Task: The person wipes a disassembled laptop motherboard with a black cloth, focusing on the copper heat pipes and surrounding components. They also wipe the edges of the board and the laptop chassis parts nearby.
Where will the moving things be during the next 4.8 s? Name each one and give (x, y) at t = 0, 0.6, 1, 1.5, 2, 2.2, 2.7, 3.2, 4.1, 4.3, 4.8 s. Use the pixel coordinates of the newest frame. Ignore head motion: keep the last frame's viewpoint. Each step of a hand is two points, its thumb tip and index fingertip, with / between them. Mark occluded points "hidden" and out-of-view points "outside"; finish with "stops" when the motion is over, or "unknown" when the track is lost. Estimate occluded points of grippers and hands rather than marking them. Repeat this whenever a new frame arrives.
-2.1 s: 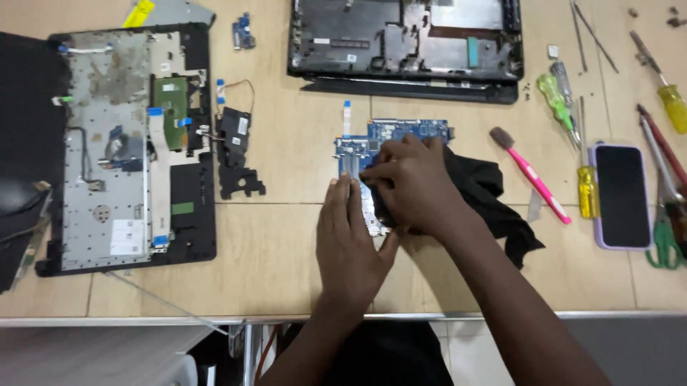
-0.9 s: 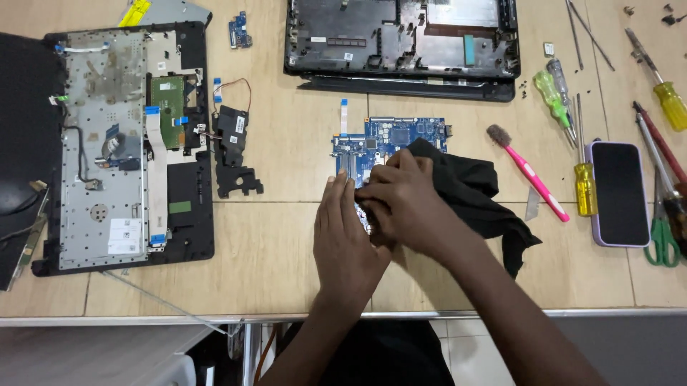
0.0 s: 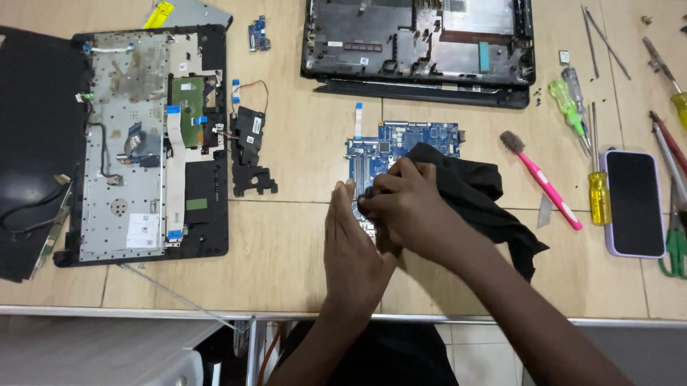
black cloth: (476, 200) (465, 193) (458, 194) (454, 193) (453, 193) (464, 188) (457, 183) (460, 182) (469, 192) (465, 190) (460, 189)
left hand: (387, 240)/(346, 189) (398, 230)/(351, 193) (396, 231)/(352, 193) (392, 238)/(344, 195) (391, 246)/(345, 191) (399, 234)/(347, 190) (412, 246)/(370, 199) (418, 239)/(369, 193) (414, 242)/(369, 197) (367, 204)/(353, 165) (349, 163)/(348, 151)
right hand: (364, 210)/(367, 213) (362, 159)/(363, 161) (355, 184)/(357, 182) (361, 207)/(365, 212) (357, 197)/(356, 196) (359, 188)/(351, 190) (353, 162)/(350, 158) (356, 156)/(353, 156) (365, 157)/(367, 159) (358, 157)/(358, 151) (362, 153)/(359, 148)

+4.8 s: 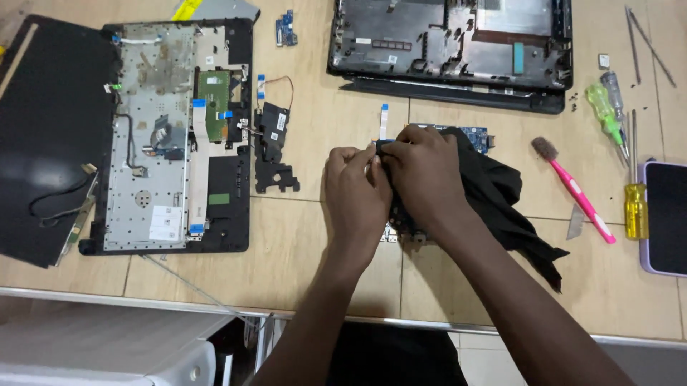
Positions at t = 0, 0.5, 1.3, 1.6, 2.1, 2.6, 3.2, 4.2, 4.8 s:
black cloth: (489, 196) (487, 195) (476, 180) (482, 186) (487, 192) (484, 182) (489, 188) (498, 171) (504, 173)
left hand: (375, 165)/(374, 152) (374, 170)/(369, 149) (382, 212)/(372, 162) (387, 184)/(371, 158) (391, 175)/(368, 146) (389, 180)/(374, 150) (388, 192)/(371, 149) (389, 176)/(371, 148) (390, 174)/(373, 149)
right hand: (387, 154)/(385, 149) (385, 157)/(383, 149) (378, 150)/(372, 150) (385, 147)/(376, 146) (399, 143)/(392, 135) (389, 142)/(373, 142) (390, 153)/(377, 150) (415, 148)/(396, 152) (421, 156)/(404, 158)

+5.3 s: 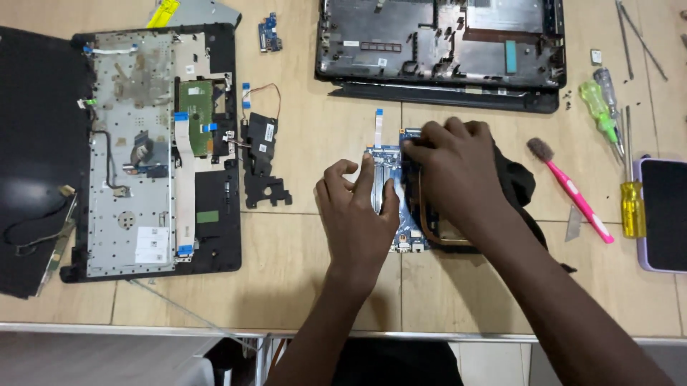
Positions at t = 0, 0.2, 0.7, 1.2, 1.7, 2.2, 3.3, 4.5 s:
black cloth: (511, 184) (508, 184) (508, 202) (549, 196) (538, 194) (542, 190) (559, 209) (537, 208)
left hand: (388, 184)/(370, 158) (388, 184)/(369, 159) (389, 183)/(372, 158) (393, 187)/(370, 157) (432, 189)/(422, 157) (428, 189)/(421, 157) (426, 189)/(420, 158) (420, 190)/(405, 145)
right hand: (427, 155)/(405, 155) (424, 147)/(403, 142) (419, 149)/(404, 138) (465, 166)/(457, 138) (450, 147)/(442, 130) (446, 167)/(442, 148) (480, 158)/(472, 130) (434, 195)/(416, 173)

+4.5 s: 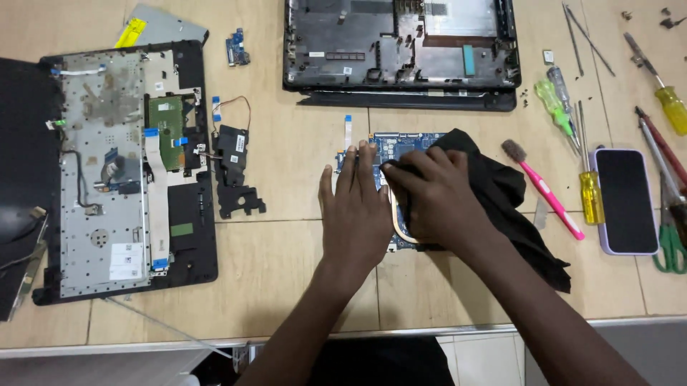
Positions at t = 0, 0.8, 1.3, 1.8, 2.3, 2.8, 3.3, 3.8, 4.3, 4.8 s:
black cloth: (496, 198) (509, 200) (520, 195) (519, 198) (523, 210) (520, 210) (525, 212) (527, 220) (519, 222) (523, 215)
left hand: (386, 187)/(368, 145) (398, 188)/(391, 160) (398, 188)/(392, 160) (397, 189)/(392, 161) (415, 200)/(412, 166) (413, 202)/(412, 165) (413, 202)/(411, 165) (417, 233)/(408, 200) (412, 237)/(406, 202) (431, 245)/(435, 234)
right hand: (401, 191)/(383, 172) (423, 180)/(406, 164) (431, 171)/(422, 151) (430, 175)/(418, 161) (418, 188)/(413, 166) (428, 204)/(413, 194) (426, 202)/(415, 186) (425, 207)/(419, 193) (410, 203)/(402, 194) (446, 241)/(441, 220)

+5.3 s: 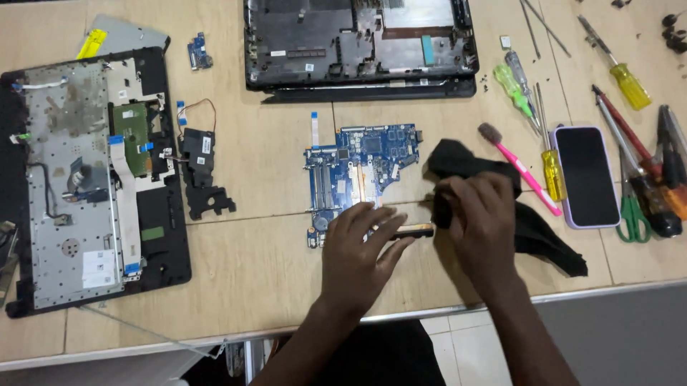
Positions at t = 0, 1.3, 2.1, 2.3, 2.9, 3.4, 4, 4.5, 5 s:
black cloth: (520, 214) (483, 180) (479, 184) (480, 184) (490, 185) (499, 185) (487, 207) (496, 195) (488, 204)
left hand: (411, 237)/(402, 218) (412, 235)/(383, 191) (411, 234)/(383, 194) (411, 235)/(384, 195) (411, 235)/(389, 195) (407, 239)/(389, 205) (391, 241)/(385, 229) stops
right hand: (448, 191)/(443, 182) (387, 184)/(383, 172) (386, 194)/(384, 187) (390, 192)/(383, 182) (398, 182)/(393, 175) (429, 211)/(416, 200) (410, 236)/(402, 230) (453, 228)/(435, 227) (399, 228)/(392, 223)

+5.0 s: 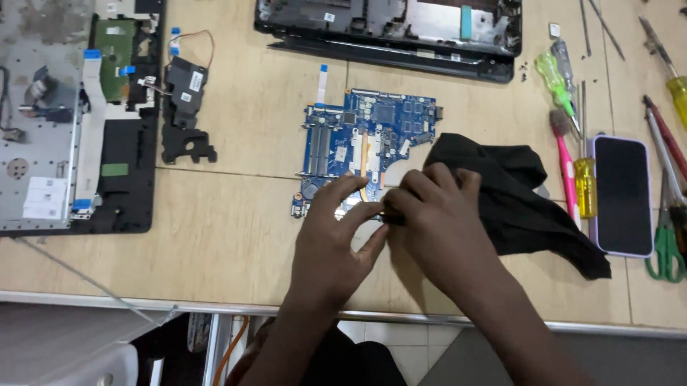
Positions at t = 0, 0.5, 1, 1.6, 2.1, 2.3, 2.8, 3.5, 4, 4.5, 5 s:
black cloth: (510, 200) (532, 183) (523, 210) (536, 210) (534, 214) (533, 217) (536, 219) (536, 232) (510, 236) (535, 252) (550, 261)
left hand: (385, 226)/(382, 205) (390, 225)/(383, 206) (388, 225)/(389, 201) (386, 226)/(390, 204) (396, 224)/(401, 205) (394, 226)/(400, 208) (396, 226)/(398, 207) (395, 225)/(396, 206) (370, 227)/(384, 204) (361, 225)/(388, 208) (326, 225)/(282, 181)
right hand: (400, 214)/(393, 206) (462, 216)/(438, 205) (405, 243)/(411, 233) (470, 243)/(463, 226) (449, 224)/(441, 209) (443, 222)/(436, 214) (446, 224)/(443, 217) (451, 236)/(447, 225) (443, 254)/(430, 243) (432, 233)/(428, 228) (459, 261)/(456, 240)

